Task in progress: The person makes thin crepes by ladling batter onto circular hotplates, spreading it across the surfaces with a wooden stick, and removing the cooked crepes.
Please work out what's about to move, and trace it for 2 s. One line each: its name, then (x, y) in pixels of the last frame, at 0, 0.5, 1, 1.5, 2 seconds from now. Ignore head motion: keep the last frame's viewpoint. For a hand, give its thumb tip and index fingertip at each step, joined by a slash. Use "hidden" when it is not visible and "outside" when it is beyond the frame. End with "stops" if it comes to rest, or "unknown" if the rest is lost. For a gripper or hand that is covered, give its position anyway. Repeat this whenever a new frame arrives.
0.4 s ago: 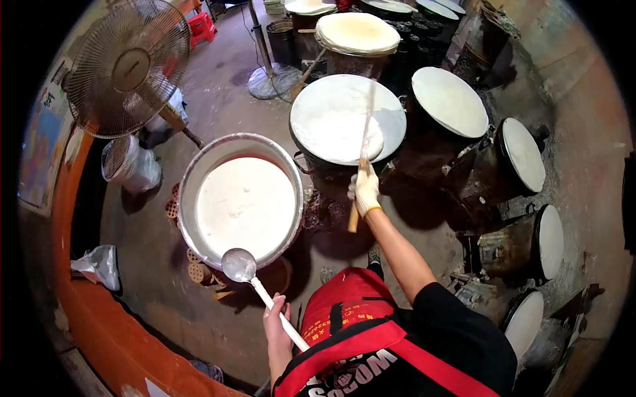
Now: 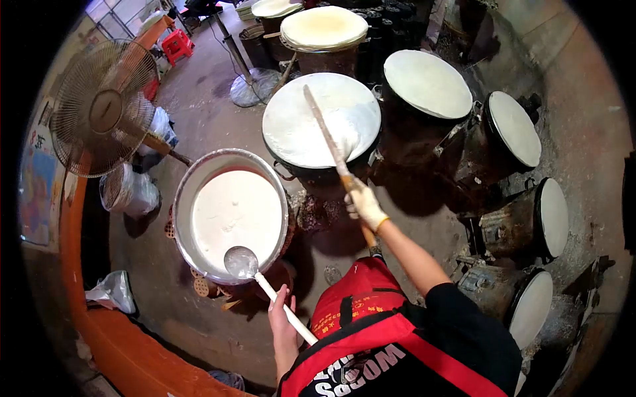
metal ladle with white handle: (266, 286) (298, 249) (308, 227) (316, 207) (301, 173)
wooden spreading stick: (340, 165) (367, 148) (364, 129) (366, 135) (368, 145)
left hand: (282, 290)/(283, 287) (319, 256)/(319, 257) (330, 233)/(331, 236) (328, 215)/(328, 217) (311, 179)/(308, 185)
right hand: (348, 184)/(346, 175) (390, 171)/(380, 164) (375, 142)/(371, 135) (380, 149)/(378, 142) (389, 177)/(386, 166)

